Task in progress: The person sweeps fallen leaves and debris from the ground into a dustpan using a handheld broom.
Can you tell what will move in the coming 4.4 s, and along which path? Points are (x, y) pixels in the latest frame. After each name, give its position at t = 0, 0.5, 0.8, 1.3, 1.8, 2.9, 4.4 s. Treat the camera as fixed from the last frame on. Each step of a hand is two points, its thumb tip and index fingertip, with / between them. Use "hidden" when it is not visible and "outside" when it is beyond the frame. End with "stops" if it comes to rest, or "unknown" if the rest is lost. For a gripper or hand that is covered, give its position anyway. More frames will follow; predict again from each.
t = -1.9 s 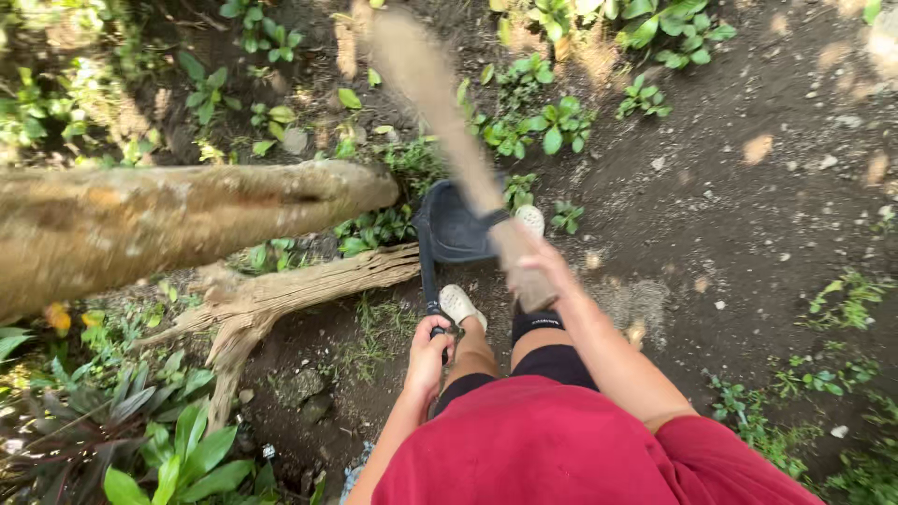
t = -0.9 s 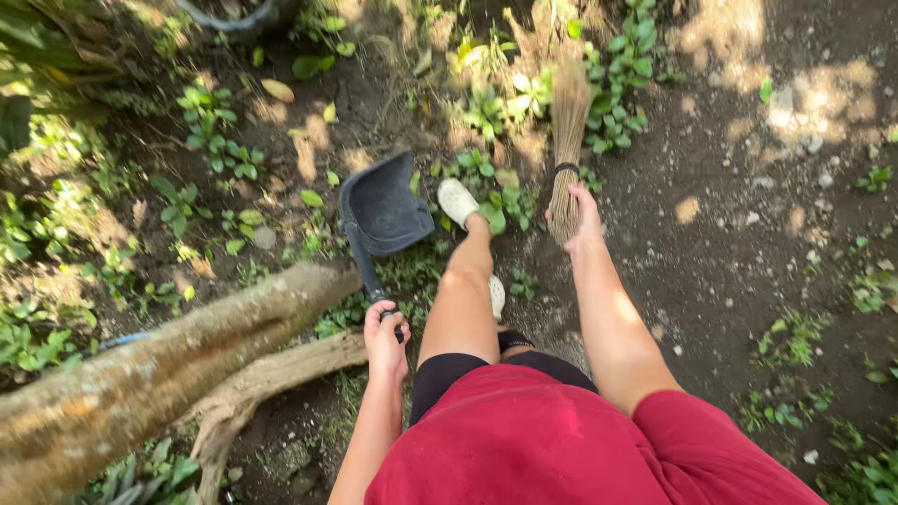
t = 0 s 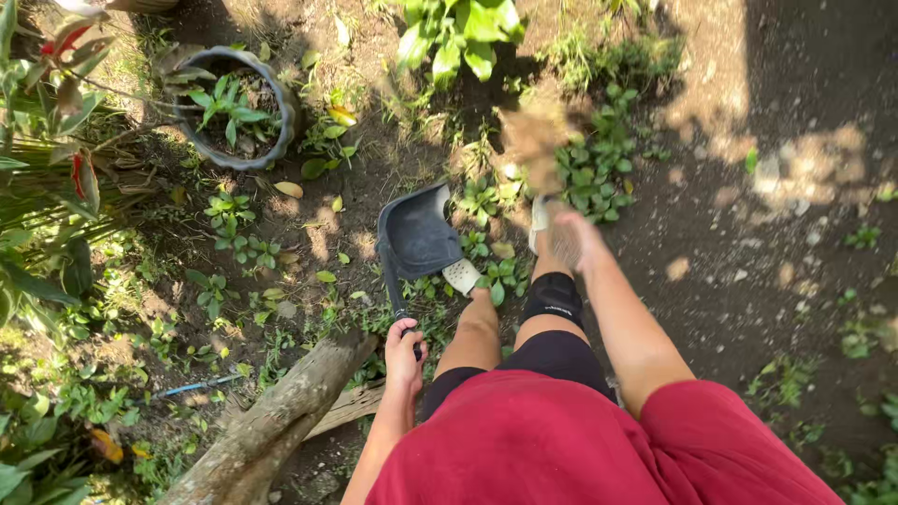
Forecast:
stick broom: (542, 175) (546, 122) (573, 164) (639, 231) (666, 212) (602, 181) (860, 206)
dark long-handled dustpan: (417, 236) (466, 200) (515, 177) (549, 171) (523, 184) (507, 204) (769, 101)
broad green leaf: (751, 161) (751, 161) (751, 161) (751, 161) (751, 161) (751, 161) (699, 150)
left hand: (418, 332)/(413, 321) (472, 287)/(463, 279) (495, 261)/(489, 251) (504, 239)/(500, 229) (484, 249)/(478, 240) (488, 268)/(485, 270) (774, 137)/(772, 137)
right hand: (566, 217)/(560, 219) (566, 165)/(565, 150) (628, 230)/(614, 205) (674, 277)/(653, 273) (655, 253)/(644, 250) (643, 225)/(635, 211) outside/(863, 253)

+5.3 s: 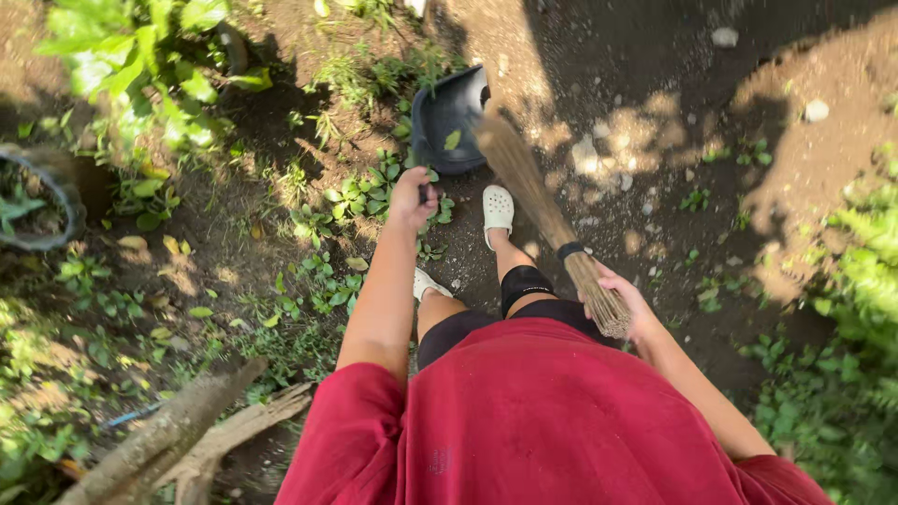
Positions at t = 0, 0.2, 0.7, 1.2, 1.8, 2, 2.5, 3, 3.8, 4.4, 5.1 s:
stick broom: (547, 217) (550, 157) (362, 16) outside outside (333, 52) (343, 87) outside (234, 213) (276, 310) (200, 310)
dark long-handled dustpan: (448, 126) (434, 121) (285, 101) (260, 88) (285, 121) (301, 142) (305, 148) (307, 176) (321, 255) (365, 310) (357, 316)
broad green leaf: (452, 140) (444, 138) (303, 110) (270, 99) (266, 118) (294, 131) (303, 144) (298, 177) (319, 261) (366, 312) (361, 317)
left hand: (422, 174)/(422, 174) (374, 206)/(374, 202) (300, 170)/(298, 173) (289, 119)/(289, 121) (323, 144)/(321, 149) (341, 139)/(338, 145) (340, 143)/(339, 148) (354, 202)/(353, 206) (379, 269)/(381, 270) (385, 312)/(390, 311) (372, 317)/(377, 314)
right hand: (599, 281)/(582, 260) (611, 230)/(584, 216) (401, 60)/(423, 53) outside outside outside (350, 7)/(387, 27) outside (241, 151)/(272, 166) (289, 281)/(279, 274) (199, 283)/(196, 272)

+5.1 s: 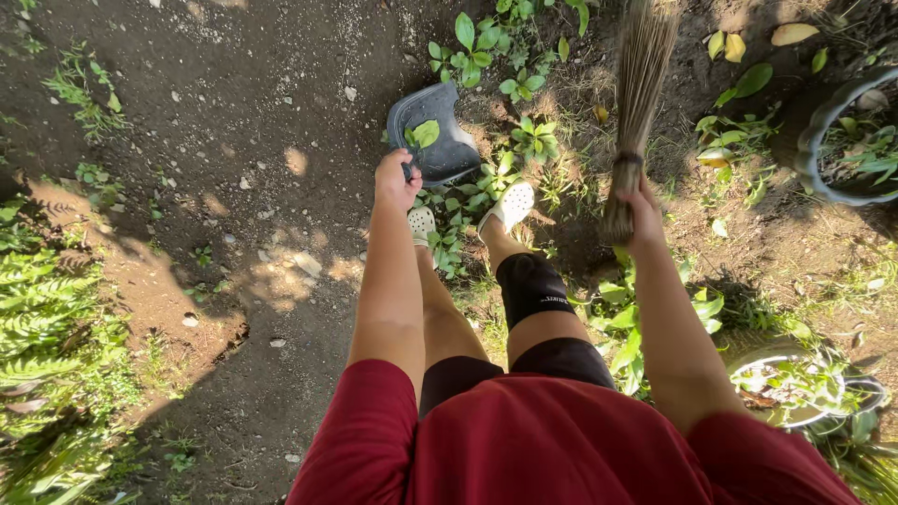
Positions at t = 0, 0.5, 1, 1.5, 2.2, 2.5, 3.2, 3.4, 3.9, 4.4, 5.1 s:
stick broom: (634, 123) (630, 192) (527, 200) (514, 214) (487, 222) (515, 154) (484, 222) (499, 188) (618, 50) (510, 53) (448, 56)
dark long-handled dustpan: (429, 137) (433, 143) (430, 145) (429, 146) (425, 144) (428, 146) (385, 161) (370, 123) outside outside outside
broad green leaf: (425, 133) (427, 140) (424, 142) (424, 144) (424, 142) (423, 142) (377, 157) (362, 118) outside outside outside
left hand: (407, 155)/(405, 151) (410, 161)/(408, 154) (403, 165)/(403, 161) (402, 165)/(401, 160) (402, 165)/(402, 161) (399, 170)/(398, 163) (335, 182)/(336, 184) (318, 155)/(316, 153) (351, 11)/(351, 11) outside outside
right hand: (612, 203)/(629, 181) (620, 272)/(625, 241) (546, 282)/(554, 250) (534, 290)/(539, 259) (512, 304)/(514, 275) (508, 224)/(529, 197) (503, 303)/(504, 266) (516, 270)/(512, 240) (578, 97)/(581, 102) (527, 142)/(536, 126) (446, 148)/(466, 130)

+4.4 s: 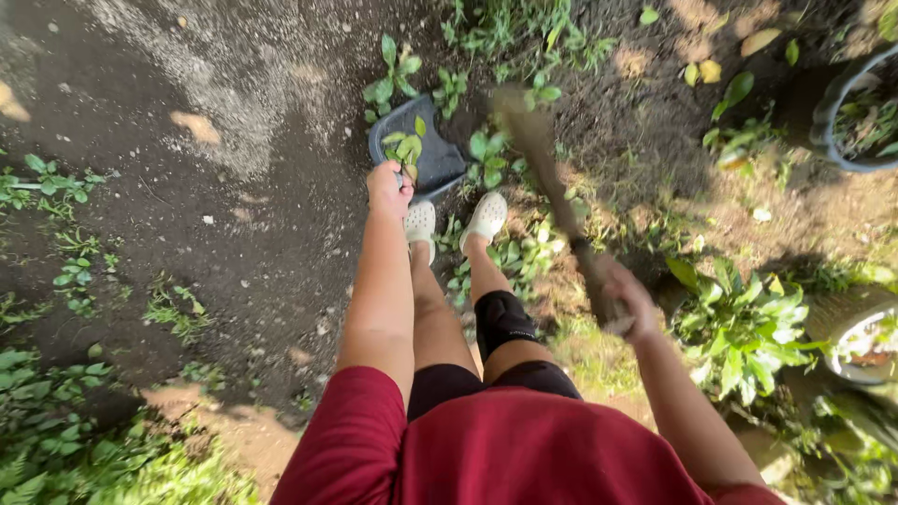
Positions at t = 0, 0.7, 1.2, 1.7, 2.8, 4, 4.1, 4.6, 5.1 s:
stick broom: (557, 203) (509, 226) (441, 261) (498, 174) (365, 299) (354, 331) (357, 349) (421, 320) (369, 335)
dark long-handled dustpan: (415, 147) (413, 144) (404, 147) (344, 187) (309, 231) (276, 292) stops
broad green leaf: (408, 147) (404, 146) (384, 151) hidden hidden hidden hidden hidden hidden
left hand: (395, 163)/(394, 161) (402, 176)/(402, 175) (383, 186)/(381, 186) (327, 238)/(324, 230) (283, 280)/(285, 277) (271, 332)/(270, 327) (271, 336)/(271, 331) stops
right hand: (608, 278)/(599, 247) (546, 309)/(545, 275) (488, 315)/(482, 288) (493, 245)/(504, 232) (419, 336)/(415, 313) (403, 366)/(407, 338) (410, 391)/(411, 360) (460, 369)/(450, 364) (393, 375)/(402, 360)

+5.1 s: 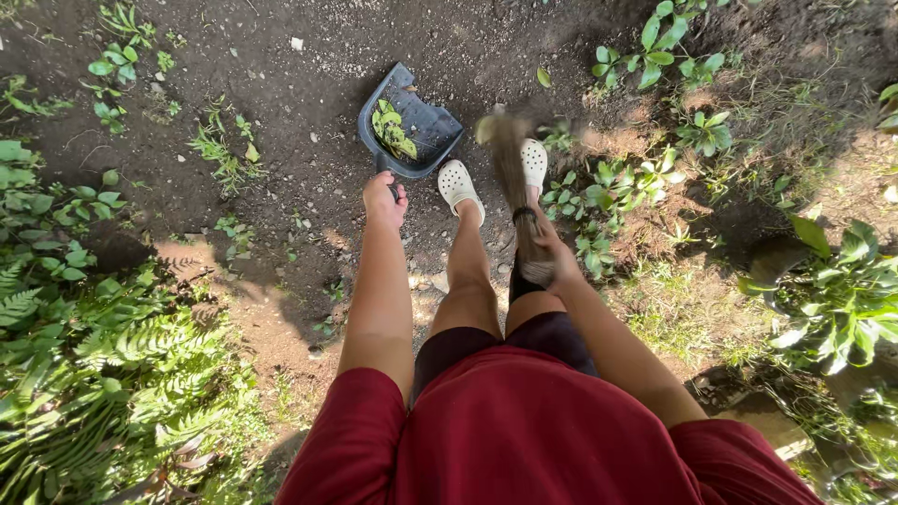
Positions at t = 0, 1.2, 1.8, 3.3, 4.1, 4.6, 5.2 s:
stick broom: (518, 194) (553, 187) (482, 21) outside outside outside outside
dark long-handled dustpan: (407, 123) (373, 103) outside outside outside outside outside
left hand: (388, 179)/(387, 174) (341, 202)/(334, 191) (367, 94)/(381, 88) outside outside outside outside
right hand: (545, 241)/(542, 233) (545, 232)/(529, 231) (527, 46)/(520, 54) outside outside outside outside

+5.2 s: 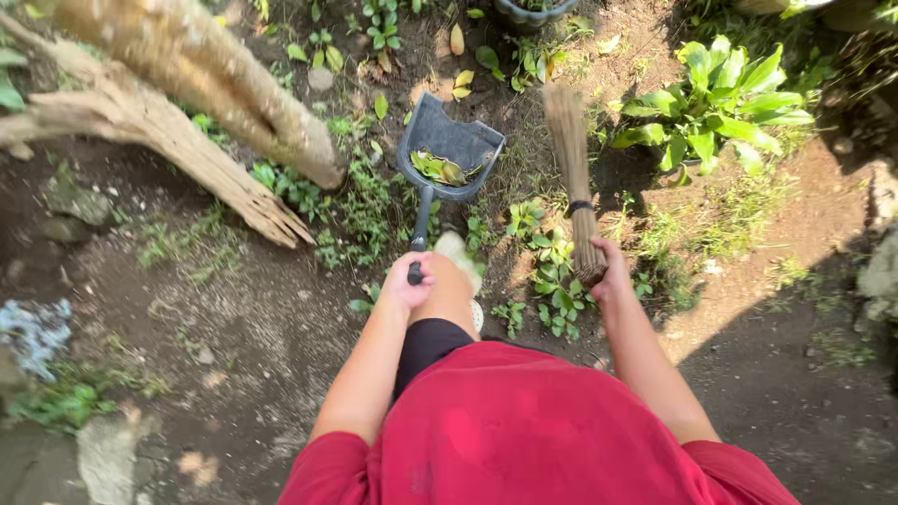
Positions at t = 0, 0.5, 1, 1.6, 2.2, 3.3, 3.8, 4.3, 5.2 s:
stick broom: (577, 182) (645, 34) (580, 107) (569, 60) (513, 98) (512, 120) (509, 99) (493, 117) (402, 19)
dark long-handled dustpan: (446, 151) (457, 94) (462, 75) (454, 73) (426, 129) (416, 149) (418, 152) (413, 151) (402, 149)
tan oval leaf: (456, 39) (456, 39) (456, 39) (456, 39) hidden (440, 188) (441, 188) (437, 186) (431, 189)
small yellow leaf: (464, 79) (464, 79) (464, 79) (464, 79) (450, 105) hidden hidden hidden hidden
left hand: (424, 255)/(425, 255) (437, 127)/(438, 132) (454, 124)/(452, 129) (455, 125)/(455, 130) (445, 158)/(444, 162) (443, 176)/(445, 179) (446, 181)/(448, 181) (444, 181)/(447, 181) (432, 163)/(434, 166)
right hand: (596, 237)/(585, 240) (638, 67)/(637, 81) (646, 139)/(636, 153) (648, 58)/(631, 84) (586, 79)/(570, 89) (590, 92)/(570, 109) (575, 76)/(566, 97) (548, 86)/(545, 101) outside

